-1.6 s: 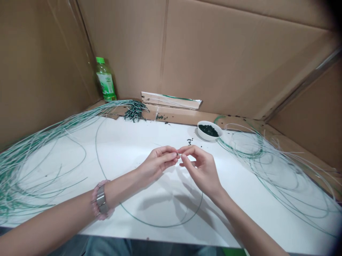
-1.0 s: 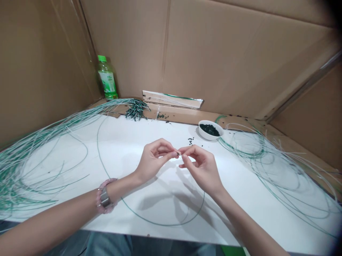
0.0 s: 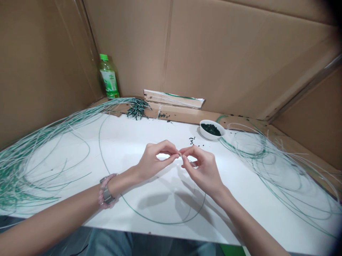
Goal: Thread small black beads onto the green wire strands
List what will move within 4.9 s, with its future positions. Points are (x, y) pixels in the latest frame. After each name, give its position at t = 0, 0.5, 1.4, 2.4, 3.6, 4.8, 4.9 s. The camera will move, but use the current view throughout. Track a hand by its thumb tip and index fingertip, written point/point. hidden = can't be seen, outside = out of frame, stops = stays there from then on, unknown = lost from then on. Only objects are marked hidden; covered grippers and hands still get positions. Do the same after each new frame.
green wire strand: (133, 209) (133, 208) (132, 210) (132, 210) (133, 206) (148, 195) (148, 195)
right hand: (182, 157)/(183, 160) (183, 155)/(183, 159) (182, 154)/(181, 159) (184, 157)/(181, 158) (186, 161)/(185, 162) (211, 135)/(210, 138) (210, 135)/(208, 138)

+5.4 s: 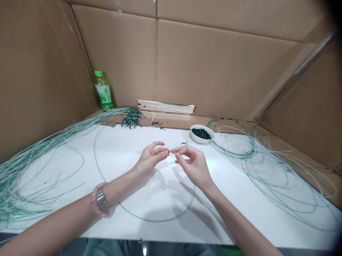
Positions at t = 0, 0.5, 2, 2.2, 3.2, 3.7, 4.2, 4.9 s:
green wire strand: (129, 213) (126, 214) (123, 218) (123, 219) (125, 221) (126, 217) (122, 214) (134, 203)
small black bead: (169, 151) (170, 156) (170, 157) (170, 157) (170, 158) (176, 166) (188, 171) hidden
left hand: (169, 152)/(163, 145) (169, 155)/(162, 148) (169, 156)/(154, 152) (169, 156)/(153, 152) (169, 156)/(153, 153) (167, 152)/(151, 150) (170, 143)/(167, 141) (183, 146)/(181, 150)
right hand: (175, 154)/(177, 158) (172, 159)/(174, 163) (173, 160)/(172, 163) (172, 161)/(171, 162) (171, 162)/(171, 163) (175, 167)/(175, 167) (178, 154)/(177, 157) (189, 143)/(189, 146)

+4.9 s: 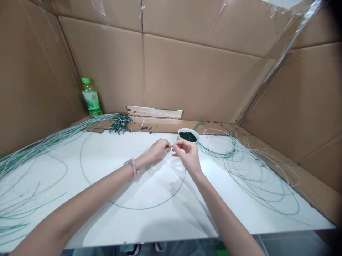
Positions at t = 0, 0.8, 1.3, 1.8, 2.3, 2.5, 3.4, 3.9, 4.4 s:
green wire strand: (119, 206) (115, 218) stops
left hand: (170, 149)/(169, 152) (157, 159)/(157, 158) (157, 158)/(156, 158) (157, 158)/(156, 157) (157, 159)/(157, 158) (158, 160)/(159, 159) (156, 158)/(156, 162) (156, 158)/(156, 159) (157, 159)/(156, 159)
right hand: (173, 145)/(173, 148) (158, 159)/(159, 161) (159, 160)/(159, 162) (159, 160)/(159, 162) (158, 162)/(158, 163) (158, 159)/(158, 162) (157, 159)/(156, 162) (157, 158)/(157, 161) (159, 161)/(158, 162)

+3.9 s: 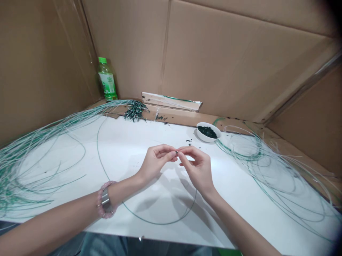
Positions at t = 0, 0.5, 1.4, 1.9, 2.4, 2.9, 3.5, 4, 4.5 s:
green wire strand: (133, 213) (133, 213) (135, 210) (133, 208) (141, 196) (140, 198) (136, 206) stops
small black bead: (177, 152) (177, 154) (177, 157) (193, 169) hidden hidden hidden hidden hidden
small black bead: hidden hidden hidden hidden hidden (183, 140) (177, 151) stops
left hand: (178, 153)/(177, 154) (178, 154)/(177, 154) (176, 155)/(176, 159) (176, 148)/(176, 151) (187, 141)/(186, 142) (185, 141)/(184, 143) (179, 152)/(179, 153) (179, 154)/(179, 154) (178, 155)/(178, 156)
right hand: (179, 154)/(178, 156) (180, 156)/(178, 157) (180, 160)/(179, 162) (183, 152)/(182, 156) (206, 136)/(204, 139) (196, 142)/(196, 146) (181, 155)/(181, 157) (180, 157)/(180, 159) (179, 154)/(180, 158)

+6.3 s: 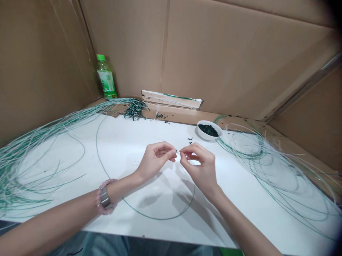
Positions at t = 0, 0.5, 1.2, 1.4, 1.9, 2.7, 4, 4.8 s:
green wire strand: (133, 208) (133, 208) (133, 208) (132, 205) (132, 205) (145, 194) (134, 208) (134, 206)
left hand: (178, 151)/(176, 154) (178, 153)/(176, 156) (176, 152)/(175, 158) (172, 148)/(171, 154) (176, 149)/(176, 153) (190, 136)/(188, 141) (177, 151)/(177, 152) (178, 153)/(177, 153)
right hand: (182, 154)/(180, 156) (182, 155)/(180, 158) (179, 156)/(178, 158) (182, 156)/(182, 157) (180, 150)/(180, 153) (211, 133)/(207, 134) (179, 155)/(179, 159) (179, 156)/(180, 160)

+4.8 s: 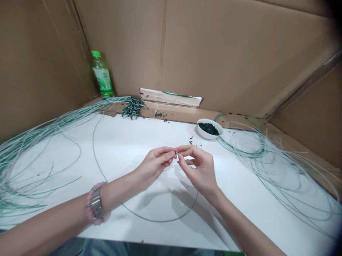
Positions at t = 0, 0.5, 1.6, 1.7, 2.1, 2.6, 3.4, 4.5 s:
green wire strand: (131, 211) (128, 214) (126, 219) (126, 218) (126, 219) (126, 219) (125, 219) (127, 215)

